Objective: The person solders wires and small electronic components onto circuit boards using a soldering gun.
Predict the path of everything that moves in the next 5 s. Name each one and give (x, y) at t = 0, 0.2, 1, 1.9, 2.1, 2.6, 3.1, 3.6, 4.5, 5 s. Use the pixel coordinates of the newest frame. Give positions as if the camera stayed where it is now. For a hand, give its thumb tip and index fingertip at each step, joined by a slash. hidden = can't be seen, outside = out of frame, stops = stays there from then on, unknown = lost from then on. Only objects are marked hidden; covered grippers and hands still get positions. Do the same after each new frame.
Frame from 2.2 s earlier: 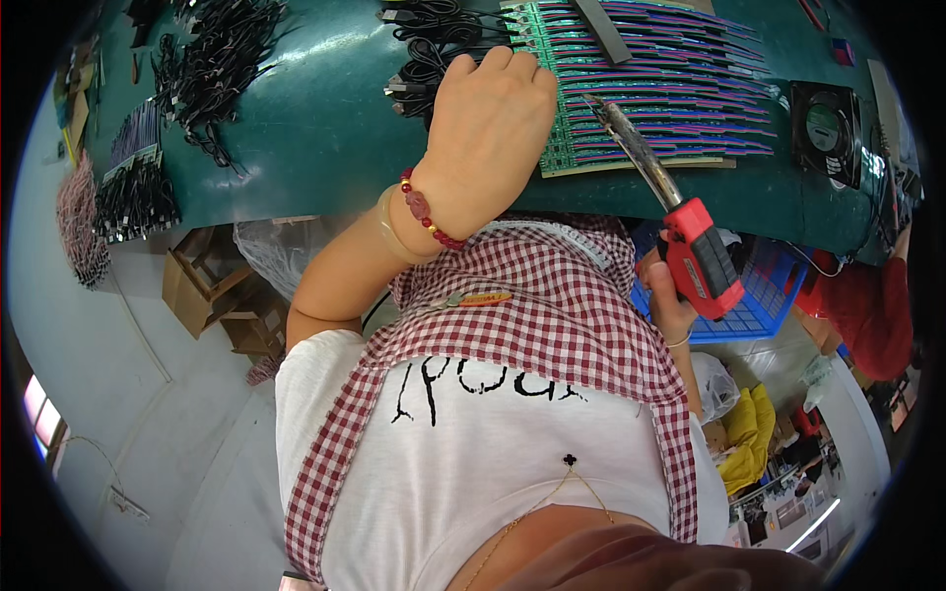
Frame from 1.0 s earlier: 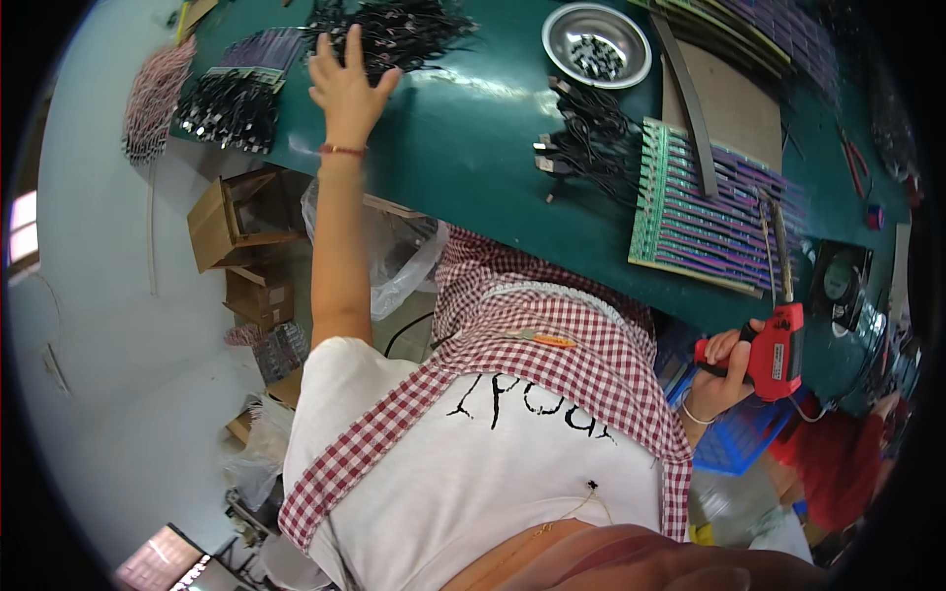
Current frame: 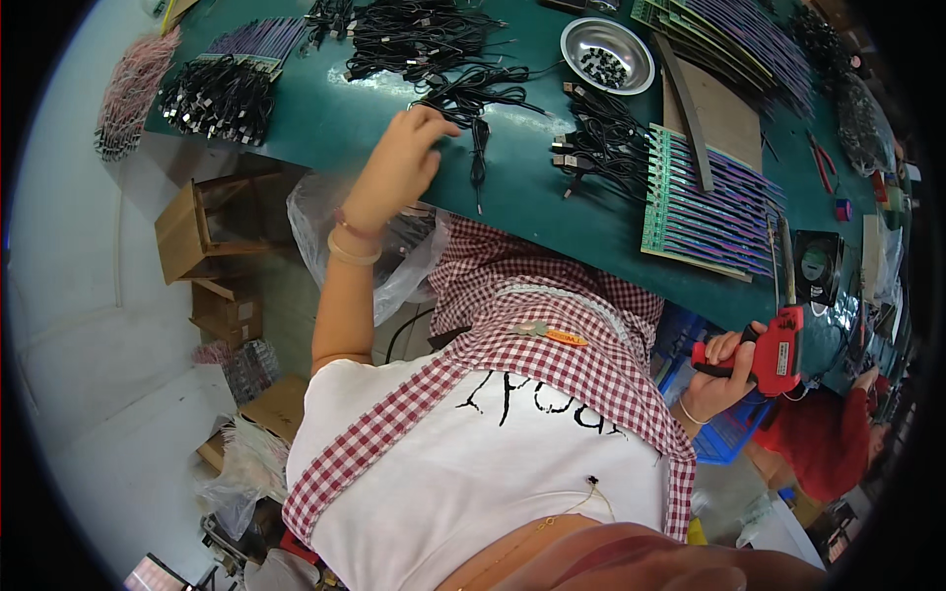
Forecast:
red soldering gun: (776, 346) (778, 339) (752, 233) (741, 237) (738, 241) (739, 242) (748, 264) (708, 346) (708, 359) (701, 360)
coiled black USB cable: (479, 151) (503, 174) (630, 240) (631, 247) (631, 247) (641, 252) hidden hidden hidden hidden
left hand: (440, 157)/(457, 133) (492, 179)/(503, 164) (662, 242)/(659, 242) (661, 250)/(654, 248) (658, 253)/(654, 248) (659, 250)/(659, 243) (650, 219)/(654, 212) stops
right hand: (750, 342)/(757, 321) (754, 339)/(759, 317) (688, 259)/(717, 219) (685, 258)/(690, 250) (682, 262)/(688, 249) (685, 258)/(693, 247) (697, 272)/(703, 268) (676, 355)/(687, 335) (671, 364)/(687, 338) (664, 368)/(679, 345)

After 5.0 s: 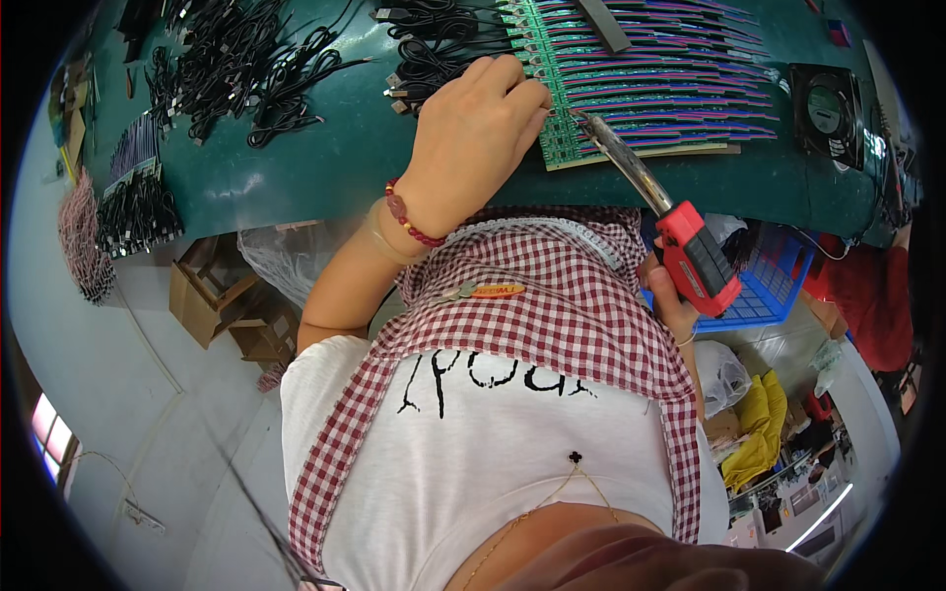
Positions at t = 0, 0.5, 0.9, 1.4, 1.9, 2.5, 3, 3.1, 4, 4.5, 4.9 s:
red soldering gun: (692, 251) (682, 252) (698, 250) (736, 235) (762, 222) (748, 153) (668, 129) (673, 125) (679, 121) (673, 119) (686, 125)
coiled black USB cable: hidden hidden hidden (433, 117) (463, 124) stops
coiled black USB cable: hidden hidden hidden hidden (313, 131) (498, 131) (573, 203) (543, 178) (536, 174) (595, 167) (552, 171)
left hand: (541, 110)/(540, 101) (541, 109)/(538, 102) (541, 109)/(537, 101) (539, 131)/(546, 115) (313, 134)/(316, 110) (529, 121)/(530, 121) (580, 165)/(574, 165) (579, 175)/(573, 162) (579, 167)/(573, 176) (578, 170)/(581, 160) (568, 159)/(571, 150)
right hand: (647, 270)/(660, 237) (638, 270)/(645, 249) (655, 266)/(667, 229) (695, 249)/(697, 210) (724, 235)/(721, 198) (678, 175)/(690, 130) (591, 160)/(601, 141) (598, 162)/(607, 143) (606, 172)/(609, 157) (616, 161)/(622, 147) (615, 153)/(632, 121)

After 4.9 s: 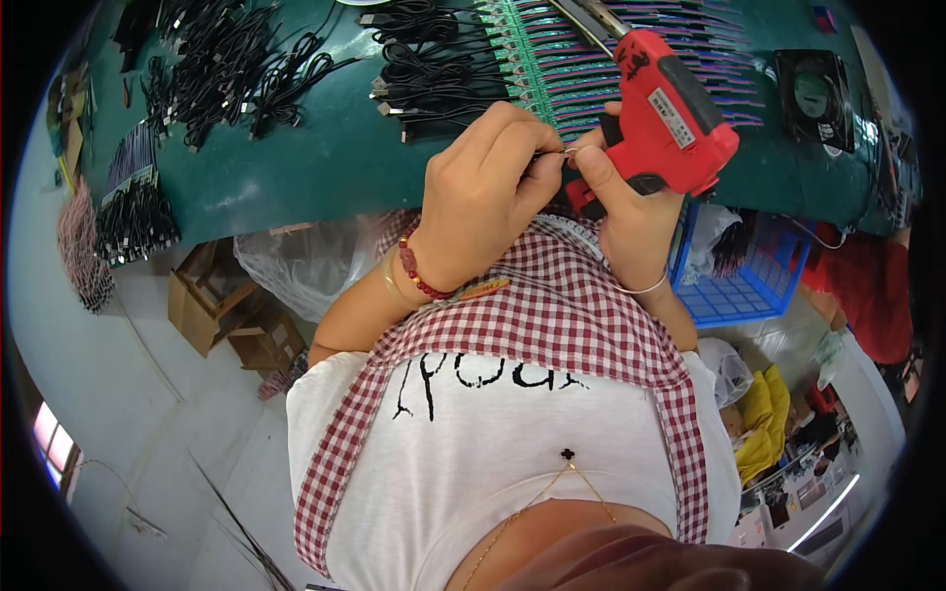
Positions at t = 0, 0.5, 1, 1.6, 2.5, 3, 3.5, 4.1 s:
red soldering gun: (665, 112) (686, 134) (696, 228) (677, 244) (676, 247) (680, 250) stops
coiled black USB cable: (532, 165) (529, 159) (399, 144) (400, 141) (398, 136) (397, 134) stops
left hand: (548, 153)/(549, 143) (540, 146)/(537, 143) (514, 123)/(510, 119) (515, 116)/(514, 113) stops
right hand: (593, 144)/(611, 113) (604, 145)/(632, 120) (658, 252)/(661, 212) (633, 266)/(643, 240) (633, 268)/(639, 252) (634, 269)/(639, 256) (643, 269)/(652, 227) (640, 274)/(651, 238)

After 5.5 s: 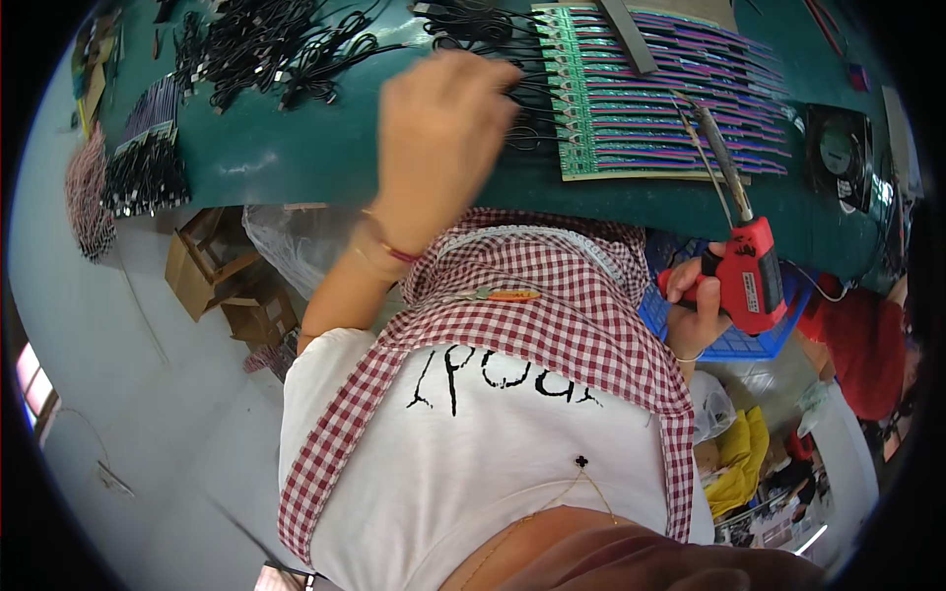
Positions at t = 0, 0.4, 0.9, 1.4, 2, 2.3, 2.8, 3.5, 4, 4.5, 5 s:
red soldering gun: (749, 269) (765, 261) (769, 222) (718, 133) (714, 150) (710, 143) (690, 151) (705, 285) (697, 283) (701, 290) (692, 290)
coiled black USB cable: hidden (349, 53) (410, 80) (558, 177) (572, 195) (609, 176) (554, 184) (495, 162) (458, 150) stops
left hand: (484, 98)/(493, 71) (366, 53)/(360, 42) (432, 59)/(441, 65) (588, 166)/(590, 157) (601, 190)/(605, 178) (585, 174)/(591, 168) (589, 183)/(590, 171) (567, 159)/(567, 156) (571, 151)/(570, 145) stops
right hand: (711, 279)/(714, 239) (727, 267)/(731, 226) (709, 227)/(723, 181) (638, 170)/(660, 122) (633, 177)/(642, 160) (637, 175)/(643, 161) (625, 190)/(639, 151) (662, 305)/(668, 277) (652, 303)/(662, 277) (653, 306)/(669, 266) (648, 307)/(660, 277)

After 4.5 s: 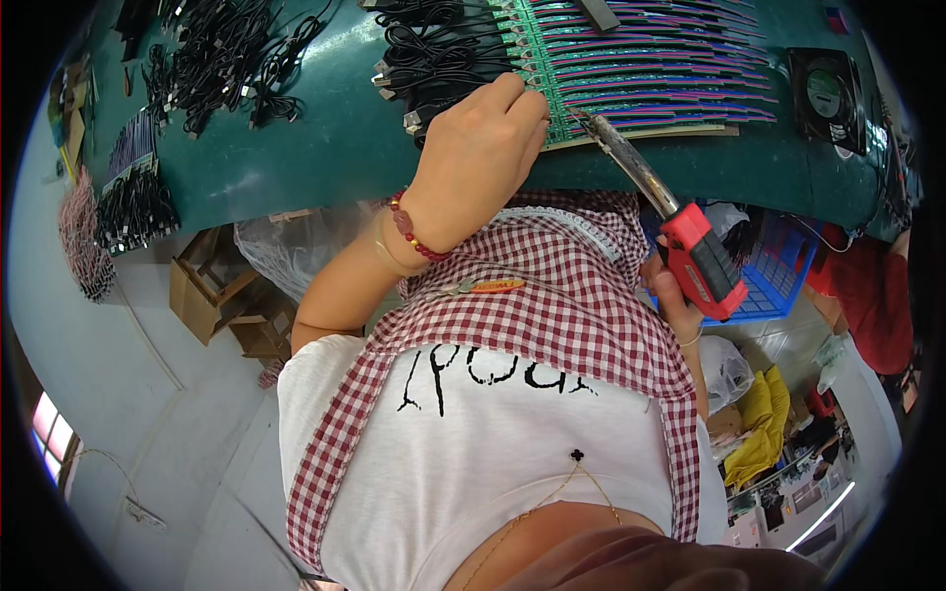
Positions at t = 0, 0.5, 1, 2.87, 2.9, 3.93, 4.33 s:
coiled black USB cable: (420, 139) (416, 135) hidden (422, 108) (422, 111) (417, 126) (418, 128)
right hand: (651, 276)/(664, 232) (646, 277)/(655, 245) (647, 282)/(652, 259) (661, 265)/(663, 231) (660, 265)/(661, 233) (648, 274)/(652, 258) (645, 275)/(651, 260)

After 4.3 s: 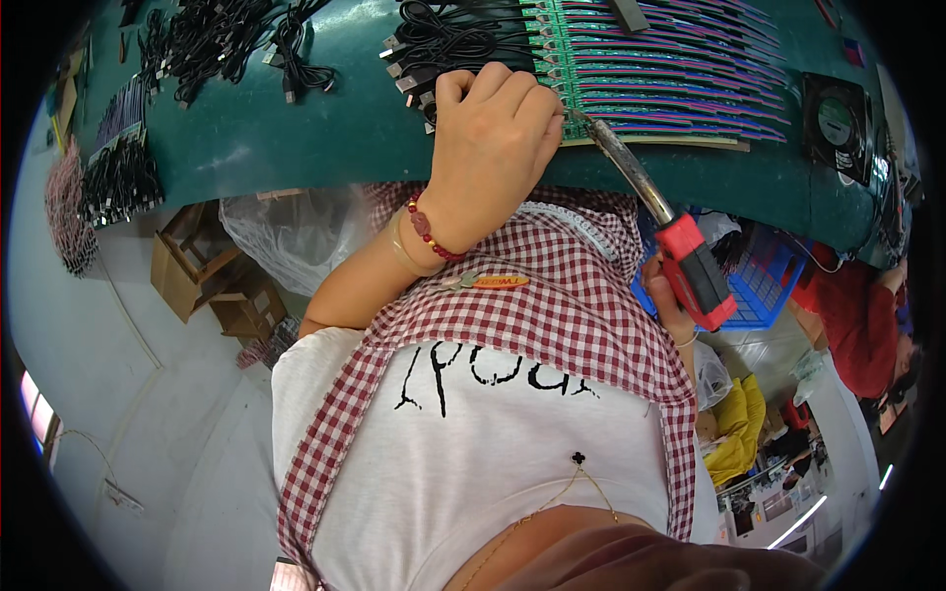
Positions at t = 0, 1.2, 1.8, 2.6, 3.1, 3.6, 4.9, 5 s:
red soldering gun: (690, 264) (723, 270) (736, 257) (758, 234) (763, 232) (762, 205) (723, 127) (717, 129)
coiled black USB cable: (429, 109) hidden (420, 112) (469, 120) stops
coiled black USB cable: hidden hidden hidden (294, 49) (279, 43) (366, 46) (553, 162) (552, 165)
right hand: (643, 279)/(651, 265) (677, 283)/(685, 234) (695, 273)/(698, 221) (729, 249)/(722, 202) (731, 246)/(723, 200) (716, 217)/(715, 165) (638, 150)/(644, 129) (631, 154)/(635, 135)

